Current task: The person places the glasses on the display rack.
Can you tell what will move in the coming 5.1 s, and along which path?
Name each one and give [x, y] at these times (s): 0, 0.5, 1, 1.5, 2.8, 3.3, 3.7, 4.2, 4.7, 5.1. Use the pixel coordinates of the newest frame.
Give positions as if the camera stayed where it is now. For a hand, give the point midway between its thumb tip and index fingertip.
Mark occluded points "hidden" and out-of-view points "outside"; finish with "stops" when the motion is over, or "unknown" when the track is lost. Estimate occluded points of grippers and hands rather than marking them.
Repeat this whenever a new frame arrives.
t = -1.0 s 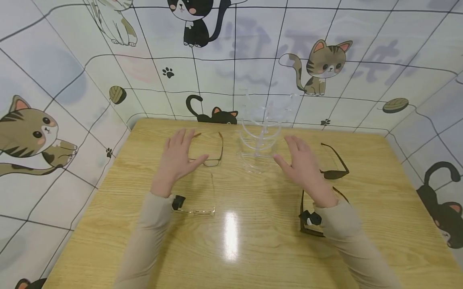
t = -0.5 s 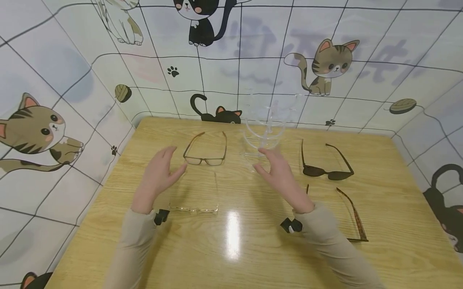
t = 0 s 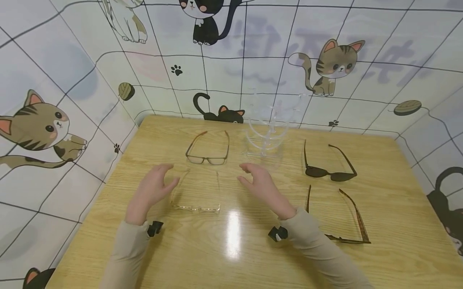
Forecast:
clear gold-rimmed glasses: [198, 209] [198, 209] [197, 209] [197, 208] [225, 198] [242, 193] [251, 190] [258, 185] [263, 172] [266, 166]
left hand: [178, 172] [176, 187] [177, 195] [177, 197] [205, 185] [220, 180] [229, 179] [237, 174] [243, 163] [247, 156]
right hand: [242, 172] [227, 191] [222, 203] [223, 204] [251, 193] [268, 190] [278, 187] [285, 183] [290, 172] [292, 164]

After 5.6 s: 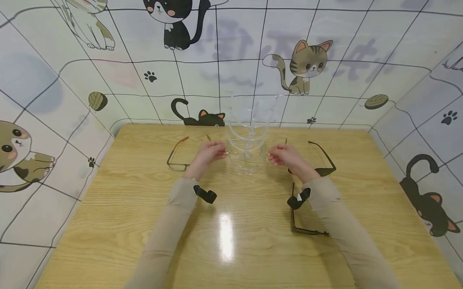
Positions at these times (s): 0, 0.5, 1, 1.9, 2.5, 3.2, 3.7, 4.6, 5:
left hand: [229, 146] [228, 144] [228, 144] [228, 146] [223, 144] [207, 147] [189, 150] [164, 156] [165, 156]
right hand: [272, 152] [269, 148] [269, 148] [269, 147] [272, 148] [264, 155] [249, 163] [218, 165] [213, 161]

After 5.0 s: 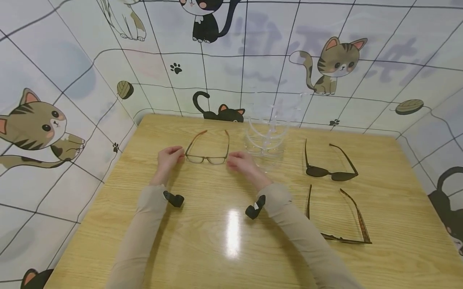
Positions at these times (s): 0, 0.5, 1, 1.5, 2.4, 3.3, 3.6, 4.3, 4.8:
gray glasses with orange tips: [206, 159] [206, 158] [206, 159] [206, 161] [214, 164] [234, 176] [241, 180] [253, 184] [260, 174]
left hand: [185, 149] [188, 150] [188, 152] [188, 151] [193, 153] [212, 163] [219, 166] [231, 167] [238, 159]
right hand: [231, 157] [230, 154] [231, 153] [232, 152] [243, 155] [265, 167] [273, 172] [285, 178] [291, 167]

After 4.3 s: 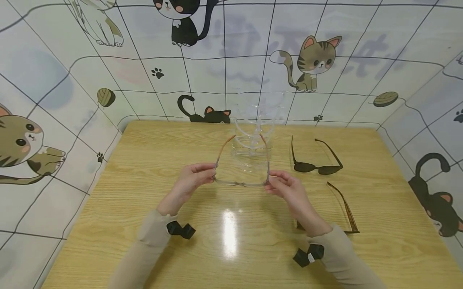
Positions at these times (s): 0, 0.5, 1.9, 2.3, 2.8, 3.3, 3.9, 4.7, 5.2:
gray glasses with orange tips: [240, 184] [247, 173] [255, 146] [257, 140] stops
left hand: [218, 169] [225, 161] [235, 135] stops
right hand: [271, 176] [277, 165] [284, 136] [284, 132] [283, 132] [282, 132] [281, 131] [281, 133] [284, 135]

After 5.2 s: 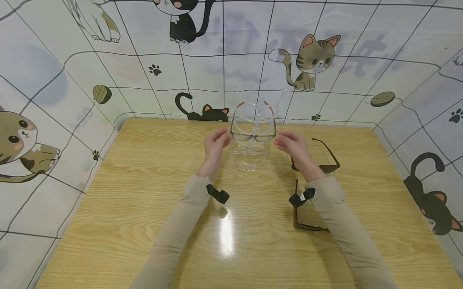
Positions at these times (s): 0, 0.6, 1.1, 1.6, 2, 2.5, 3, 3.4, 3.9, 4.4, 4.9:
left hand: [232, 131] [236, 144] [246, 154] [266, 166] [282, 175] [296, 185] [302, 201] [300, 205] [301, 206] [303, 203] [297, 192]
right hand: [282, 134] [286, 144] [292, 153] [309, 163] [324, 172] [341, 186] [356, 200] [353, 211] [352, 212] [352, 213] [354, 205]

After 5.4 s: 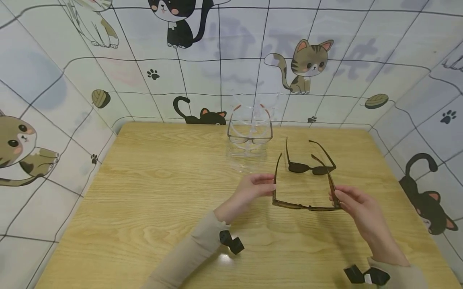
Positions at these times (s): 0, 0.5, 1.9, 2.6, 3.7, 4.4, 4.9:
brown tortoiseshell sunglasses: [307, 207] [294, 196] [256, 154] [255, 135] [253, 126] stops
left hand: [278, 182] [265, 174] [230, 135] [229, 122] [230, 116] stops
right hand: [336, 191] [322, 177] [285, 136] [282, 120] [281, 113] stops

